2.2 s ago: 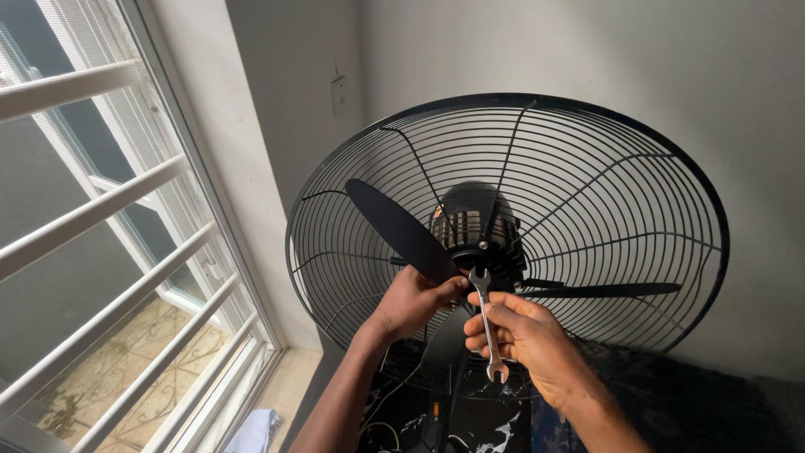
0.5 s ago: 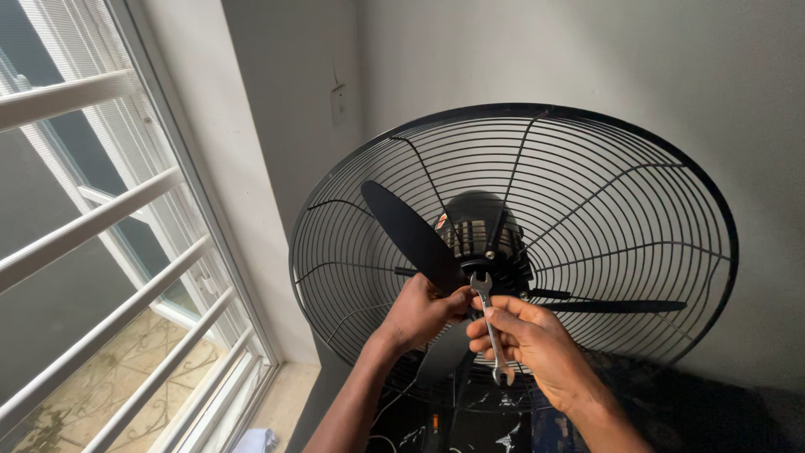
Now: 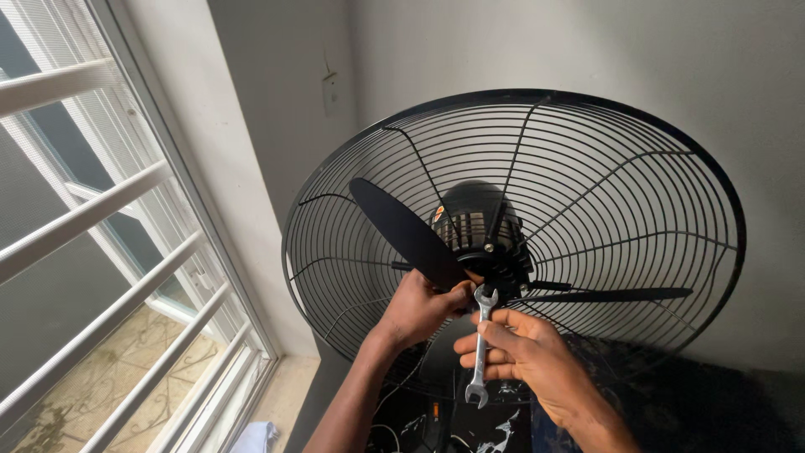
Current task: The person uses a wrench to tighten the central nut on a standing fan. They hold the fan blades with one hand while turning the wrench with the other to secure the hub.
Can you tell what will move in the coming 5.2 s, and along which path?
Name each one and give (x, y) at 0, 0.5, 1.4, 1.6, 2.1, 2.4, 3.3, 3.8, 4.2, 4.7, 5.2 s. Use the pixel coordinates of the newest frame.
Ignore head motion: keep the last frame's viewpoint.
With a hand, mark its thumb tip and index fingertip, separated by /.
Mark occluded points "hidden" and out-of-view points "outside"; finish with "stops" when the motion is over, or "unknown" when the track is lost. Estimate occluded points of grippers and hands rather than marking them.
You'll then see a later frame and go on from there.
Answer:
black three-blade fan propeller: (474, 292) (475, 293) (477, 295) (477, 297) (488, 298) (488, 294) (485, 293) (485, 293) (490, 293) stops
right hand: (483, 316)/(472, 328) (482, 311)/(464, 320) (486, 315)/(473, 316) (485, 317)/(473, 315) (493, 320)/(478, 321) (497, 320)/(481, 319) (491, 324)/(477, 326) (490, 325)/(477, 328) (495, 324)/(478, 324) (501, 317)/(485, 321) (498, 314)/(478, 316)

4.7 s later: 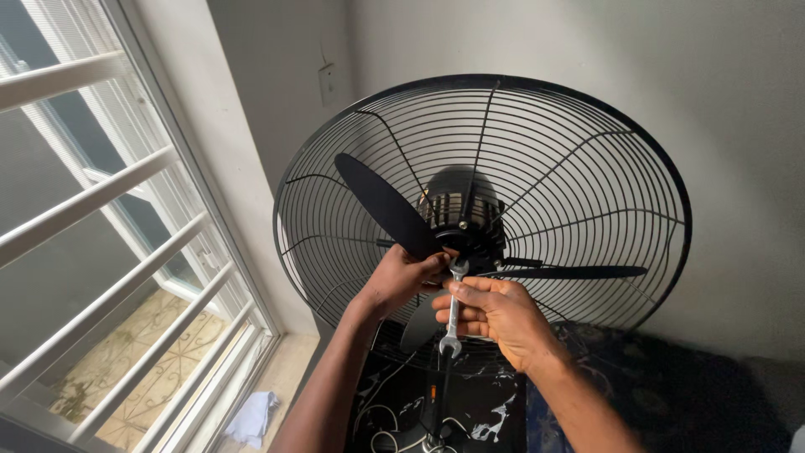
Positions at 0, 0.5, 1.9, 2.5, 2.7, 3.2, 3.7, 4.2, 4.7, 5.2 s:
silver open-ended wrench: (454, 308) (449, 306) (470, 303) (450, 281) (449, 289) (431, 305) (428, 299) (499, 303) (458, 314) (462, 307)
black three-blade fan propeller: (454, 267) (454, 267) (458, 264) (447, 245) (446, 254) (444, 270) stops
left hand: (445, 255)/(453, 253) (442, 254)/(452, 255) (444, 259)/(457, 259) (439, 240)/(452, 236) (438, 252)/(452, 245) (433, 266)/(449, 268) (432, 271)/(450, 272) (429, 259)/(447, 265) stops
right hand: (459, 282)/(448, 289) (457, 280)/(442, 284) (473, 280)/(460, 287) (455, 258)/(446, 269) (452, 265)/(444, 276) (439, 283)/(431, 293) (442, 278)/(431, 284) (490, 280)/(480, 285) (456, 290)/(435, 301) (459, 280)/(440, 289)

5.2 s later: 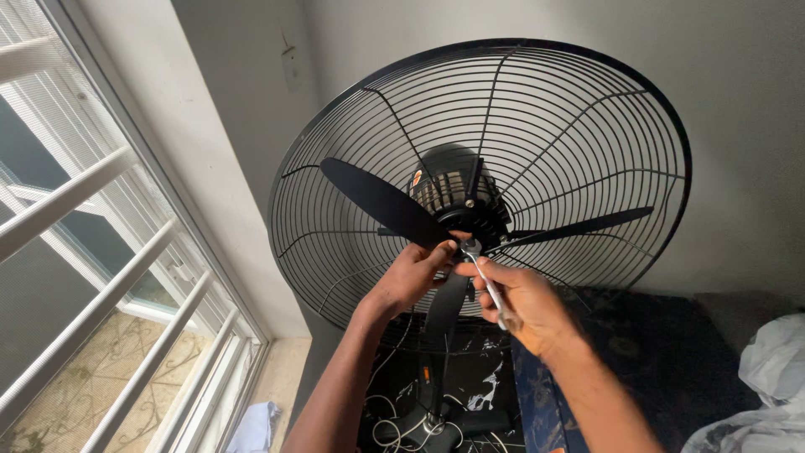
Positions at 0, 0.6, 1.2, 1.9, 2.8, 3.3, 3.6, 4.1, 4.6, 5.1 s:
silver open-ended wrench: (489, 284) (519, 281) (453, 283) (510, 287) (486, 296) (468, 293) (450, 289) (504, 268) (491, 285) (479, 287)
left hand: (451, 242)/(466, 240) (452, 246)/(469, 239) (443, 237)/(466, 235) (451, 247)/(465, 247) (445, 246)/(469, 242) (429, 245)/(469, 243) (430, 248)/(463, 239) (469, 269)/(457, 236) (474, 267)/(457, 236) (474, 278)/(461, 239)
right hand: (484, 258)/(462, 270) (519, 263)/(495, 275) (462, 265)/(443, 273) (497, 270)/(482, 265) (485, 292)/(468, 280) (471, 287)/(458, 279) (451, 279)/(440, 279) (506, 275)/(499, 258) (499, 284)/(480, 270) (486, 278)/(464, 284)

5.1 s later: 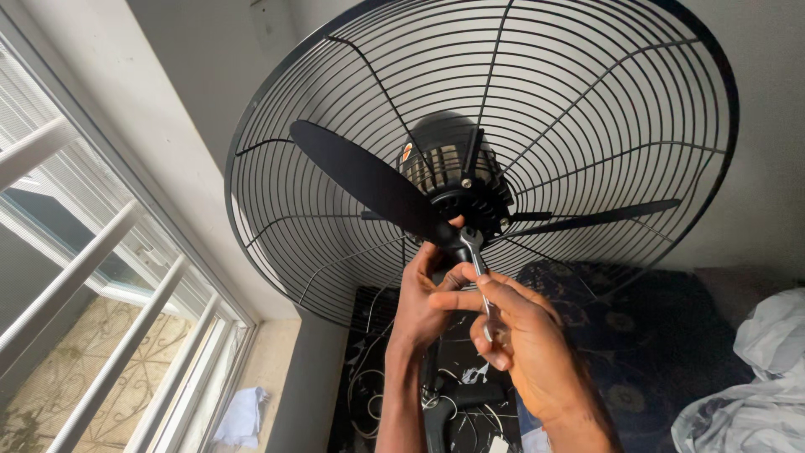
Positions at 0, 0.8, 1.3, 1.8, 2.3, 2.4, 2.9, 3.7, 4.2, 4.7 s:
silver open-ended wrench: (482, 281) (466, 281) (452, 280) (513, 269) (534, 211) (533, 207) (484, 293) (466, 273) (456, 294) (451, 276)
right hand: (491, 272)/(464, 276) (460, 276)/(445, 277) (452, 272)/(434, 273) (520, 277)/(502, 263) (519, 228)/(509, 208) (537, 222)/(540, 218) (495, 292)/(473, 277) (485, 277)/(466, 276) (465, 295)/(446, 284) (460, 275)/(446, 263)

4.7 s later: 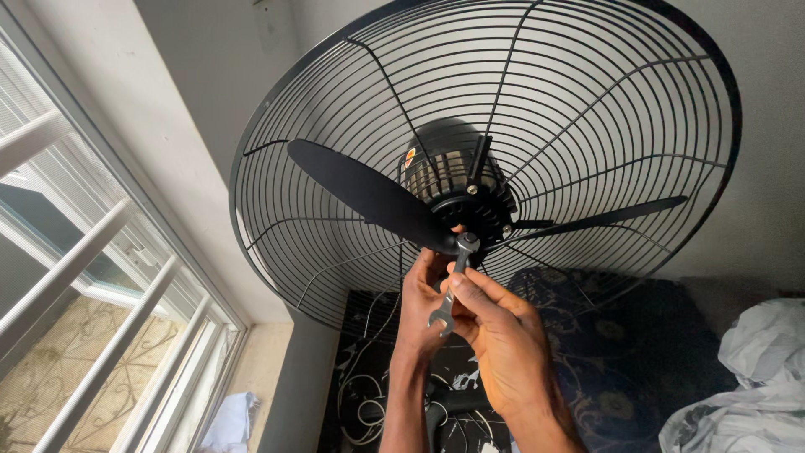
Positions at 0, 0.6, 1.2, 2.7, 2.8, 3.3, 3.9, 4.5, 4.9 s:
silver open-ended wrench: (454, 283) (533, 266) (468, 309) (470, 299) (467, 296) (520, 271) (464, 306) (434, 274) (487, 294)
left hand: (475, 277)/(458, 234) (481, 274)/(459, 229) (474, 272)/(457, 230) (473, 274)/(461, 236) (469, 276)/(460, 235) (480, 274)/(461, 233) (478, 281)/(458, 233) (469, 279)/(460, 280) (479, 277)/(462, 230)
right hand: (464, 283)/(449, 269) (553, 260)/(530, 254) (474, 305)/(463, 294) (463, 301)/(468, 282) (464, 298)/(473, 278) (533, 265)/(520, 251) (480, 298)/(459, 289) (450, 268)/(434, 262) (497, 282)/(478, 275)

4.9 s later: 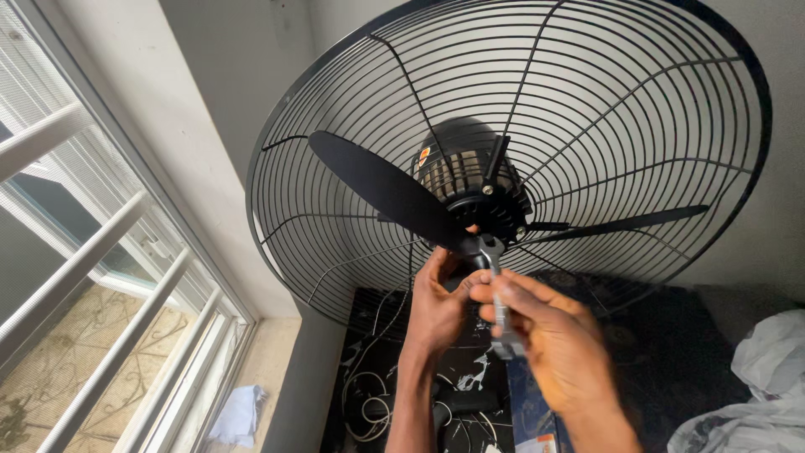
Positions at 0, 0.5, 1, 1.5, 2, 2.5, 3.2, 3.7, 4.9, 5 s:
silver open-ended wrench: (498, 296) (496, 306) (470, 288) (527, 280) (523, 312) (461, 285) (586, 272) (478, 303) (533, 306) (521, 313)
left hand: (491, 279)/(475, 231) (488, 277)/(472, 233) (481, 285)/(471, 243) (488, 277)/(474, 239) (490, 276)/(473, 233) (472, 272)/(465, 261) (494, 278)/(474, 235) (483, 281)/(472, 237) (493, 278)/(474, 233) (493, 278)/(474, 234)
right hand: (509, 284)/(489, 277) (507, 295)/(479, 285) (478, 271)/(461, 266) (529, 262)/(510, 257) (531, 278)/(495, 282) (478, 264)/(448, 265) (580, 244)/(551, 249) (486, 273)/(453, 280) (534, 266)/(498, 278) (522, 270)/(485, 280)

